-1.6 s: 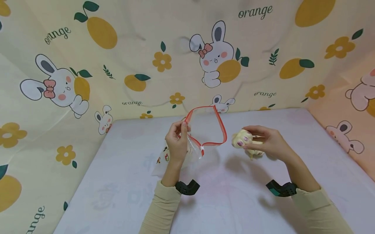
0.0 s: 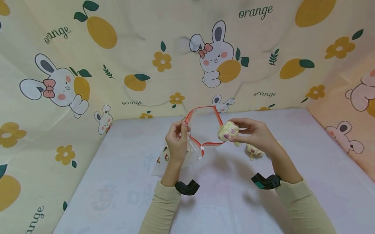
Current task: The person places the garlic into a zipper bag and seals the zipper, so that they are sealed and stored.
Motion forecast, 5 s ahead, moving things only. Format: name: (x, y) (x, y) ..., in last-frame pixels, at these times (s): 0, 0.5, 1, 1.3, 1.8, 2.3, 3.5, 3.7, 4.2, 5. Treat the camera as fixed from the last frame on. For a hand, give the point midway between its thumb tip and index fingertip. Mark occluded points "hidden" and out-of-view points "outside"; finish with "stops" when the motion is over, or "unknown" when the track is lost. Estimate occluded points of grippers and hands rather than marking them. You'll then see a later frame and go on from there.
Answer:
garlic bulb: (228, 131) (223, 129) (221, 126) (218, 124) (214, 126) (211, 128) (196, 147) stops
right hand: (233, 130) (228, 128) (226, 124) (224, 123) (219, 124) (216, 127) (229, 132) (236, 132) (253, 129) (280, 134)

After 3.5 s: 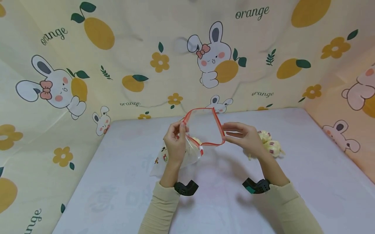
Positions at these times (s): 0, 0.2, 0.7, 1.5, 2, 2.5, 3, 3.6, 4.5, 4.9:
garlic bulb: (274, 149) (274, 149) (274, 149) (274, 149) (274, 149) (274, 148) (274, 148) (279, 148) (282, 141) (275, 138)
right hand: (227, 132) (234, 132) (251, 129) (278, 134) (281, 140) (278, 145) (277, 147) (283, 146) (284, 141) (278, 138)

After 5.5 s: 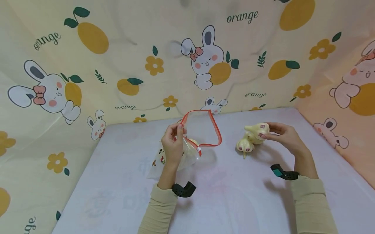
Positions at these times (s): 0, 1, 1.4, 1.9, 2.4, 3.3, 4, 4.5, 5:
garlic bulb: (260, 131) (248, 126) (243, 125) (241, 123) (229, 126) (211, 131) (204, 140) stops
right hand: (267, 130) (253, 126) (248, 126) (245, 124) (235, 126) (216, 132) (211, 134) (217, 133) (225, 134)

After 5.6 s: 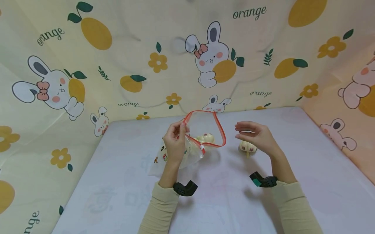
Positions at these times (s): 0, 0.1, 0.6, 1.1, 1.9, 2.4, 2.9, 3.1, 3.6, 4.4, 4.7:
right hand: (239, 130) (241, 130) (249, 129) (253, 129) (254, 132) (254, 133) (251, 135) (249, 135) (246, 138) (245, 143) (245, 144)

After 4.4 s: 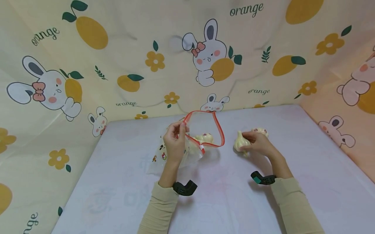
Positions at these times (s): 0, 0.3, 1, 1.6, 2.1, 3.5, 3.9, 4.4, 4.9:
garlic bulb: (241, 144) (242, 143) (242, 143) (242, 143) (243, 142) (244, 136) (243, 135) (241, 131) (237, 127)
right hand: (243, 142) (243, 143) (244, 143) (245, 143) (245, 142) (246, 136) (246, 135) (244, 130) (241, 127)

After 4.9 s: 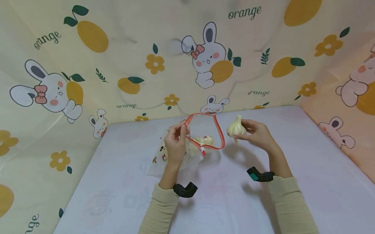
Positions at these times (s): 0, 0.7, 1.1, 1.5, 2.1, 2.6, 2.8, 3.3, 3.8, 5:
garlic bulb: (237, 129) (231, 125) (231, 124) (230, 123) (225, 125) (221, 127) (219, 128) (213, 130) (211, 129) (207, 128)
right hand: (240, 128) (235, 125) (235, 124) (234, 124) (231, 126) (226, 128) (224, 129) (219, 132) (217, 131) (214, 131)

